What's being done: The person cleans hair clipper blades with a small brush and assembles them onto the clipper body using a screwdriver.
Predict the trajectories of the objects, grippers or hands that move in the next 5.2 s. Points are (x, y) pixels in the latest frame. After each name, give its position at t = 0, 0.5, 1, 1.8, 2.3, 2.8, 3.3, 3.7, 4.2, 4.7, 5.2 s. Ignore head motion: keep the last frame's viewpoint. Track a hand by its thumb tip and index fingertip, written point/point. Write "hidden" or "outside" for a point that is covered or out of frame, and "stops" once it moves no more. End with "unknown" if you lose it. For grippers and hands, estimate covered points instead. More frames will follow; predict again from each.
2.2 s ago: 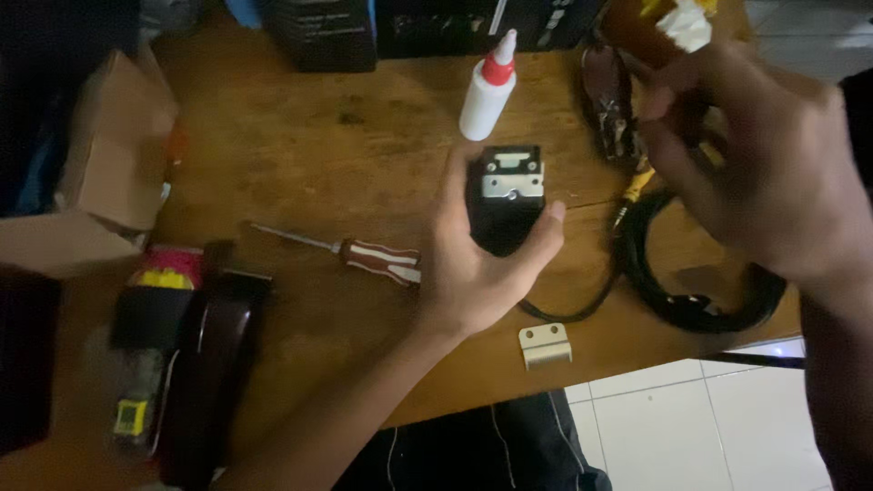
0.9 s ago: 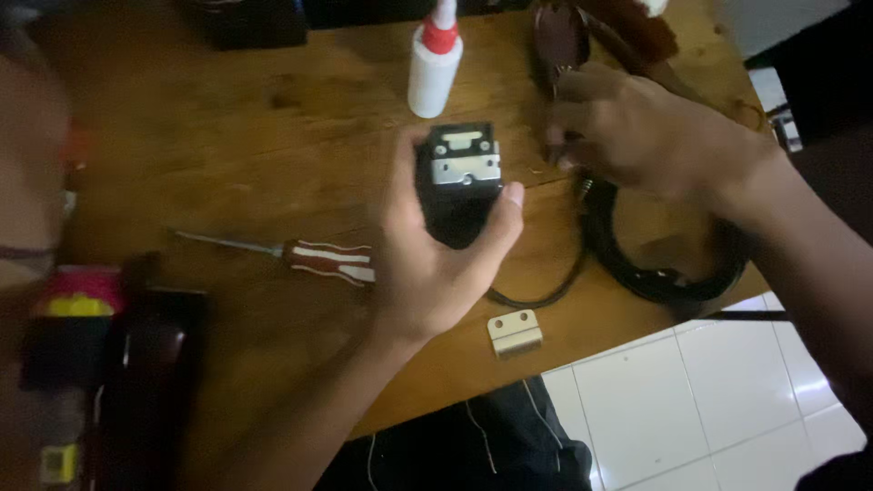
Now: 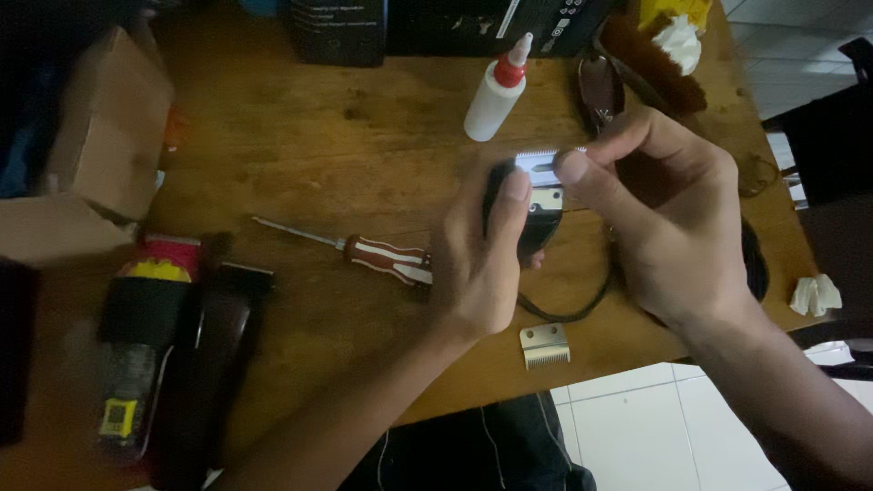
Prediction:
black corded hair clipper: (532, 222) (541, 221) (587, 209) (729, 203) (676, 223) (573, 187) (529, 179) (524, 193) (535, 199) (546, 185) (558, 179)
small slotted cutter blade: (544, 166) (542, 171) (617, 193) (766, 200) (706, 219) (571, 108) (516, 93) (521, 121) (542, 136) (543, 130) (569, 142)
large two-hole comb blade: (544, 345) (544, 345) (544, 345) (544, 345) (544, 345) (544, 345) (578, 332) (595, 256) (625, 122) (585, 151) (653, 88)
left hand: (513, 175)/(537, 179) (524, 170)/(552, 185) (626, 184)/(624, 183) (783, 197)/(757, 184) (713, 205)/(705, 193) (549, 98)/(580, 140) (495, 94)/(544, 144) (500, 113)/(535, 152) (518, 124)/(547, 153) (526, 121)/(567, 135) (552, 138)/(565, 146)
right hand: (572, 174)/(581, 176) (571, 177)/(575, 162) (645, 205)/(644, 186) (794, 228)/(791, 194) (756, 224)/(754, 211) (672, 278)/(690, 246) (582, 381)/(589, 305) (592, 358)/(597, 331) (661, 120)/(667, 102) (642, 117)/(613, 129) (687, 90)/(676, 68)

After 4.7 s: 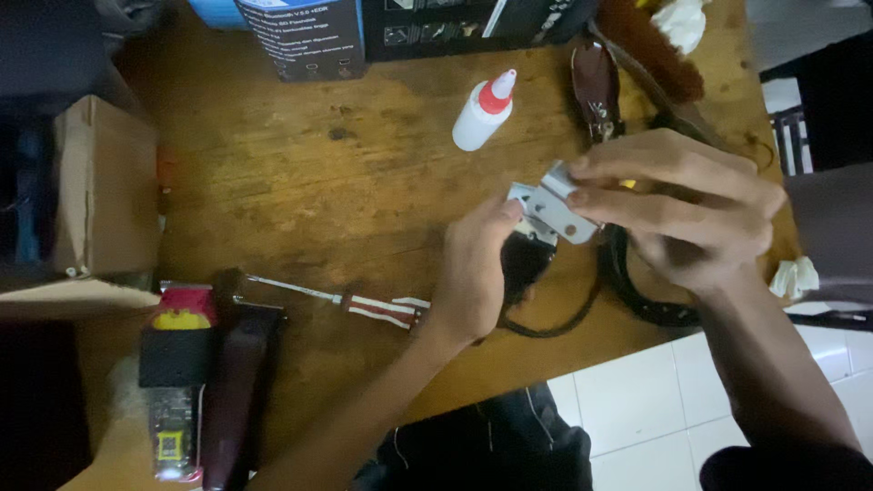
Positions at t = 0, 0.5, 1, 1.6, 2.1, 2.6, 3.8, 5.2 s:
black corded hair clipper: (525, 256) (537, 243) (536, 236) (530, 237) (525, 233) (522, 236) (515, 228) (521, 240)
small slotted cutter blade: (524, 198) (550, 203) (553, 203) (548, 204) (542, 203) (517, 193) (529, 195) hidden
large two-hole comb blade: (566, 206) (632, 148) (590, 169) (614, 175) (596, 201) (562, 194) (585, 178) (532, 205)
left hand: (507, 199)/(548, 200) (533, 207)/(546, 202) (545, 213)/(551, 203) (536, 211)/(542, 215) (528, 210)/(536, 210) (519, 203)/(534, 199) (523, 203)/(525, 216) (486, 196)/(528, 202)
right hand: (620, 184)/(591, 203) (665, 169)/(657, 143) (572, 214)/(606, 173) (646, 194)/(670, 143) (617, 185)/(604, 184) (587, 180)/(583, 179) (613, 166)/(604, 180) (551, 197)/(567, 190)

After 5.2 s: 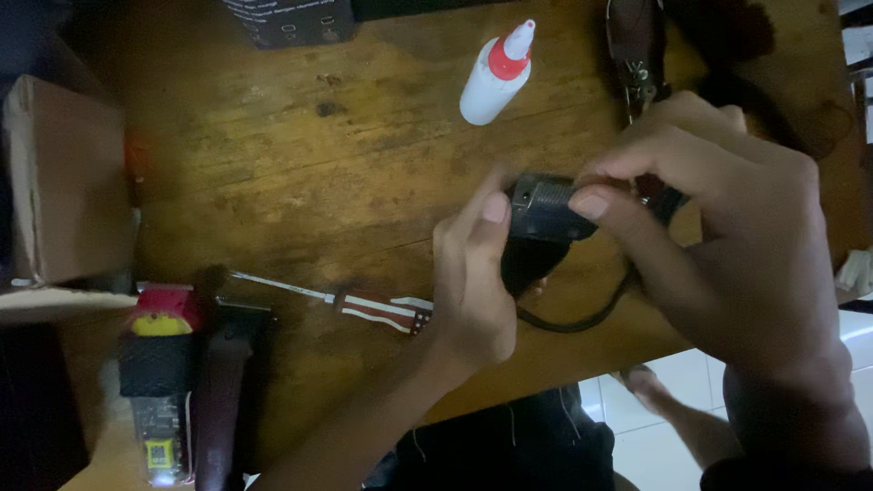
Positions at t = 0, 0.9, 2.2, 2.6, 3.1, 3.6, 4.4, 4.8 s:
black corded hair clipper: (535, 248) (526, 239) (530, 227) (542, 227) (547, 229) (544, 222) (563, 226) (553, 215)
large two-hole comb blade: (550, 207) (543, 200) (544, 189) (554, 186) (544, 178) (507, 192) (558, 198) (573, 184)
left hand: (490, 198)/(545, 196) (541, 200)/(550, 196) (547, 189)/(546, 186) (563, 188)/(553, 186) (543, 188)/(534, 191) (522, 184)/(505, 184) (566, 176)/(554, 193) (573, 187)/(575, 194)
right hand: (575, 195)/(597, 185) (559, 173)/(585, 157) (566, 165)/(587, 141) (578, 162)/(588, 140) (588, 149)/(597, 124) (719, 155)/(754, 105) (752, 11)/outside (677, 220)/(685, 182)

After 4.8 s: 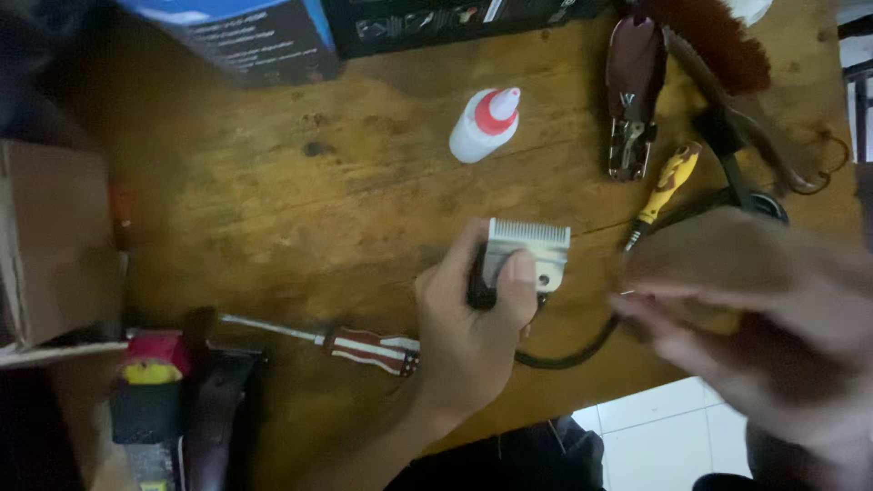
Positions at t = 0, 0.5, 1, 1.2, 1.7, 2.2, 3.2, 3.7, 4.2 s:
black corded hair clipper: (507, 284) (497, 282) (497, 290) (504, 288) (495, 286) (524, 282) (491, 312) (499, 302) (498, 295)
large two-hole comb blade: (527, 254) (515, 244) (508, 246) (513, 244) (516, 254) (553, 263) (496, 255) (505, 251) (504, 240)
red and white striped screwdriver: (338, 342) (338, 342) (338, 342) (338, 342) (338, 342) (342, 347) (566, 284) (755, 231) (706, 237)
small metal screw: (628, 293) hidden hidden hidden hidden hidden (515, 275) (522, 272) (520, 262)
left hand: (525, 260)/(530, 260) (513, 254)/(525, 255) (508, 249)/(520, 242) (513, 248)/(520, 240) (508, 277)/(516, 258) (526, 299)/(520, 271) (497, 265)/(499, 234) (503, 256)/(511, 229) (501, 250)/(506, 212)
right hand: (625, 296)/(632, 259) (531, 291)/(535, 281) (527, 303)/(537, 286) (549, 291)/(544, 261) (557, 404)/(565, 372) (318, 417)/(354, 385) outside outside outside/(856, 241)

